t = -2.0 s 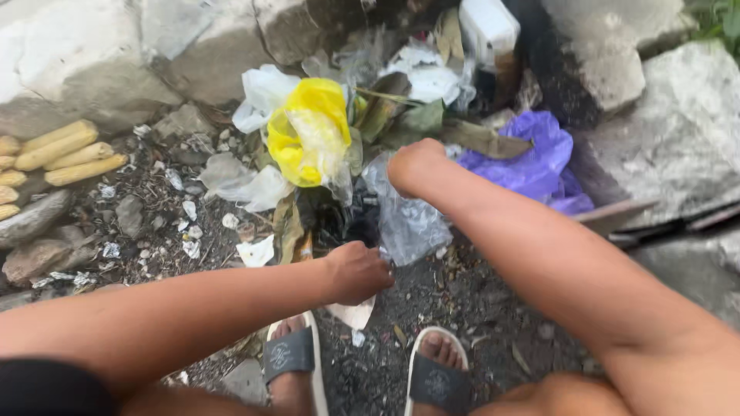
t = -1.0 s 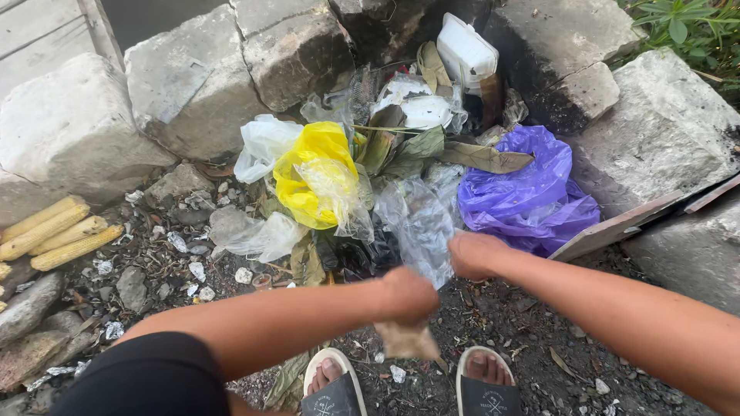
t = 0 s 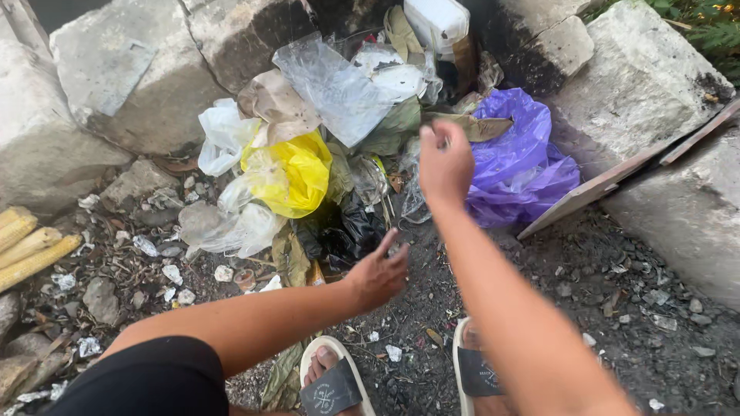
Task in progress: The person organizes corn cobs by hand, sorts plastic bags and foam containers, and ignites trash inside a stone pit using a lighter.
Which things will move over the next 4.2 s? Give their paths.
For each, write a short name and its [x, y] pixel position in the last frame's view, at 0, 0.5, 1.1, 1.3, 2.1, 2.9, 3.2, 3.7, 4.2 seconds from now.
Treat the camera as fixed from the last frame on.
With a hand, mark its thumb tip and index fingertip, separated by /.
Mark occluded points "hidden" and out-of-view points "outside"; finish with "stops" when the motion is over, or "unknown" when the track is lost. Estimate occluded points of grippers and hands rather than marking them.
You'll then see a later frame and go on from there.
purple plastic bag: [515, 162] [522, 158] [308, 105] [293, 130] [272, 147] [270, 158] [272, 158] [299, 170] [315, 202]
yellow plastic bag: [287, 171] [286, 155] [267, 163] hidden hidden hidden hidden hidden hidden
clear bag with food scraps: [414, 185] [414, 185] [414, 185] [414, 185] [445, 113] [394, 153] [392, 159] [397, 148] [375, 113]
black lighter: hidden hidden hidden hidden hidden hidden hidden [439, 153] [426, 81]
left hand: [387, 292]/[396, 277] [349, 214]/[347, 203] [430, 152]/[426, 143] [376, 133]/[362, 131] [357, 126]/[351, 113] [358, 121]/[357, 109] [355, 125]/[355, 112] [344, 93]/[344, 74] [267, 19]/[267, 10]
right hand: [423, 135]/[437, 127] [486, 169]/[508, 194] [340, 181]/[350, 148] [331, 189]/[341, 164] [416, 151]/[414, 143] [413, 154]/[427, 155] [396, 168]/[407, 173] [417, 147]/[417, 139] [399, 74]/[398, 62]

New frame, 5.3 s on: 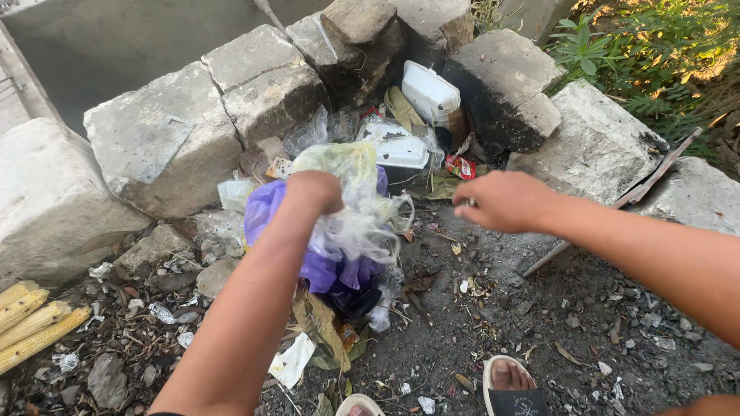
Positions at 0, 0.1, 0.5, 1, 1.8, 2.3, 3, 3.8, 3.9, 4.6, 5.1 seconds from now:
clear bag with food scraps: [347, 202] [338, 202] [298, 213] [282, 213] [322, 215] [314, 210] stops
white foam container: [397, 147] [397, 147] [397, 147] [397, 147] [397, 147] [391, 132] [393, 125] [304, 139] [305, 146] [309, 145] [313, 135]
white foam container: [430, 91] [430, 91] [430, 91] [430, 91] [430, 91] [430, 91] [430, 91] [430, 91] [430, 91] [425, 81] [376, 119]
black lighter: [471, 203] [465, 191] [441, 226] [431, 203] [417, 170] hidden hidden [353, 119] [368, 114] [451, 89] hidden
dried leaf wrapping: [445, 185] [445, 185] [445, 185] [445, 185] [395, 159] [348, 99] [355, 94] hidden hidden hidden hidden
small red wrapper: [460, 168] [460, 168] [460, 168] [445, 154] [390, 146] [300, 103] [300, 103] [300, 103] [300, 103] hidden hidden
clear plastic film: hidden hidden hidden hidden hidden hidden hidden [323, 111] [324, 114] [337, 116] [337, 116]
left hand: [334, 205]/[329, 199] [317, 208]/[311, 201] [278, 215]/[275, 226] [258, 195]/[254, 209] [345, 133]/[338, 126] [338, 125]/[331, 128] [329, 108]/[320, 103] [314, 108]/[304, 101] [310, 116]/[302, 114] [311, 98]/[296, 90] [320, 95]/[305, 84]
right hand: [459, 215]/[457, 203] [461, 203]/[459, 192] [438, 237]/[441, 222] [450, 174]/[462, 140] [405, 170]/[407, 154] [413, 124]/[428, 116] [406, 125]/[423, 130] [334, 113]/[345, 116] [349, 110]/[361, 116] [430, 98]/[451, 86] [396, 140]/[399, 139]

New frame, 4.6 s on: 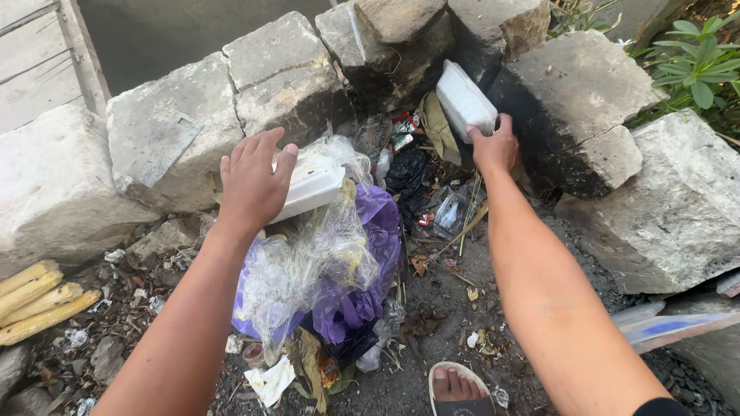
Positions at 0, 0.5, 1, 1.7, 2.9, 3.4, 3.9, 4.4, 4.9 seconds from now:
white foam container: [303, 187] [312, 175] [309, 173] [305, 175] [305, 169] [309, 171] [308, 173] [300, 171] [296, 176]
white foam container: [466, 102] [400, 153] [431, 152] stops
black lighter: [497, 121] hidden hidden hidden hidden [443, 145] [451, 151] [458, 156] [415, 174]
charred wood piece: hidden [456, 140] [456, 140] [473, 149] hidden [439, 123] [480, 118] hidden hidden
left hand: [293, 150]/[280, 132] [306, 146]/[292, 125] [297, 148]/[280, 126] [287, 153]/[271, 130] [276, 146]/[260, 125] [273, 142]/[259, 123] [274, 143]/[259, 122] [261, 154]/[249, 133] [275, 137]/[261, 116]
right hand: [467, 130]/[498, 116] [409, 192]/[416, 188] [456, 159]/[474, 145] [475, 167]/[483, 160] [485, 160]/[490, 151] [442, 146]/[438, 134] [474, 146]/[482, 133] [455, 164]/[451, 149] [414, 178]/[409, 166]

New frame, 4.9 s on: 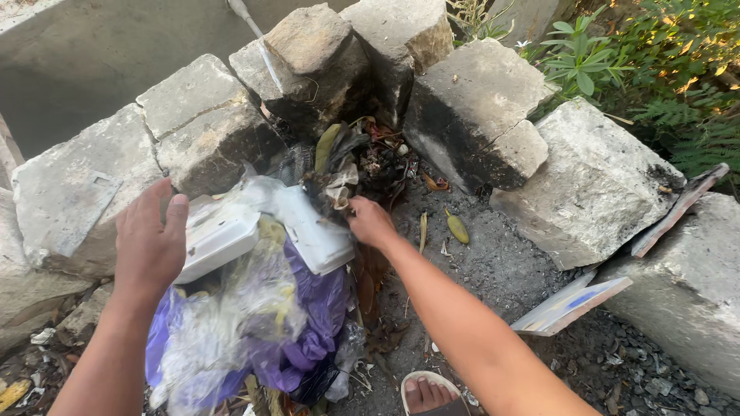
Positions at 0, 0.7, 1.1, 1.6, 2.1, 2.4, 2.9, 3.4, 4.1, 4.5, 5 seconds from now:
white foam container: [214, 237] [225, 225] [227, 237] [219, 239] [223, 247] [221, 249] [199, 267] [218, 243] [208, 241] stops
black lighter: [349, 210] [401, 176] [394, 192] [384, 215] [372, 239] [422, 237] [408, 251] [412, 214] [416, 174] [405, 207] [409, 203]
left hand: [184, 202]/[170, 182] [227, 229]/[224, 211] [207, 228]/[213, 223] [206, 229]/[208, 224] [206, 224]/[201, 208] [208, 224]/[202, 201] [201, 238]/[194, 214] [220, 235]/[211, 210] [278, 212]/[266, 187] [274, 215]/[261, 189] [265, 221]/[253, 195]
right hand: [348, 214]/[343, 203] [400, 177]/[402, 164] [326, 187]/[315, 184] [372, 183]/[369, 168] [366, 244]/[367, 229] [419, 234]/[420, 219] [393, 251]/[399, 241] [386, 190]/[399, 163] [410, 173]/[413, 171] [386, 211]/[394, 206] [395, 206]/[398, 207]

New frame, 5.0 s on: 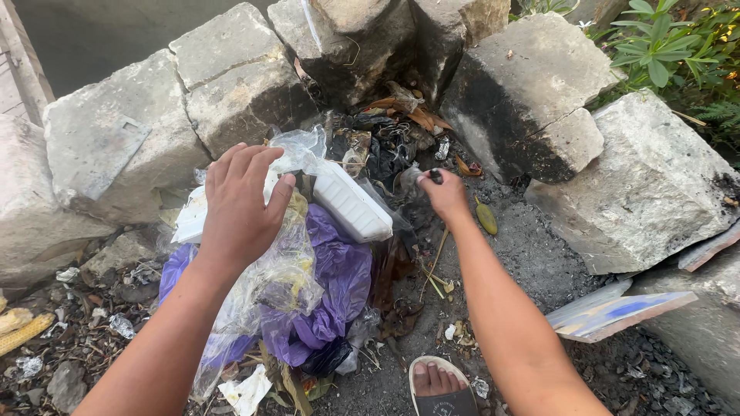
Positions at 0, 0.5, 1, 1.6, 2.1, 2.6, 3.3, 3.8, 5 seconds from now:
black lighter: [436, 177] [425, 147] [449, 143] [451, 116] [399, 133] [434, 141] [421, 152] stops
crumpled dirty plastic wad: hidden hidden [423, 138] [417, 105] [388, 115] [396, 120] stops
left hand: [290, 181]/[279, 152] [261, 186]/[250, 159] [248, 174]/[237, 149] [244, 179]/[234, 152] [238, 184]/[228, 159] [253, 179]/[243, 153] [353, 171]/[342, 142] [357, 163]/[345, 137] [346, 165]/[333, 138]
right hand: [421, 180]/[423, 180] [409, 151]/[429, 141] [433, 143]/[436, 144] [434, 113]/[437, 111] [399, 140]/[395, 120] [429, 143]/[430, 141] [423, 137]/[420, 149] [421, 138]/[411, 150] [423, 136]/[416, 140]

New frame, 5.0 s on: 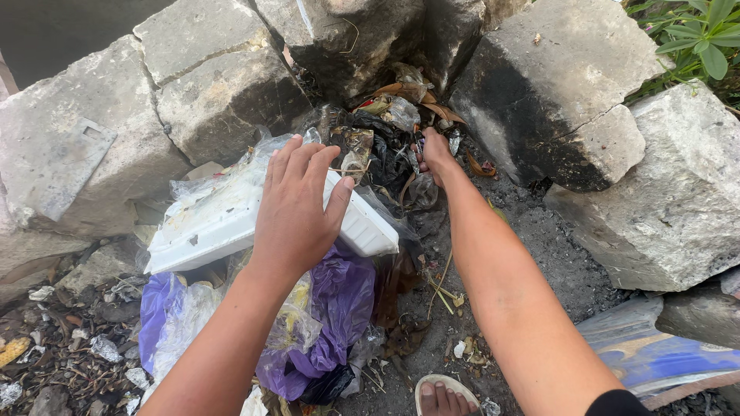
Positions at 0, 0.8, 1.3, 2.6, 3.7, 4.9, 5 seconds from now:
black lighter: [420, 149] [425, 152] hidden [412, 203] [359, 144] [440, 144] [444, 150]
clear plastic film: [268, 153] [268, 153] [268, 153] [268, 153] [301, 137] [398, 129] [403, 130]
left hand: [348, 182]/[333, 150] [345, 186]/[330, 154] [314, 201]/[298, 164] [106, 239]/[89, 214] [80, 275]/[67, 253] [112, 275]/[97, 253] [114, 275]/[95, 252]
right hand: [429, 132]/[421, 136] [439, 127]/[424, 147] [476, 151]/[464, 159] [387, 197]/[396, 197] [333, 140]/[348, 143] [431, 147]/[444, 140] [432, 153]/[447, 143]

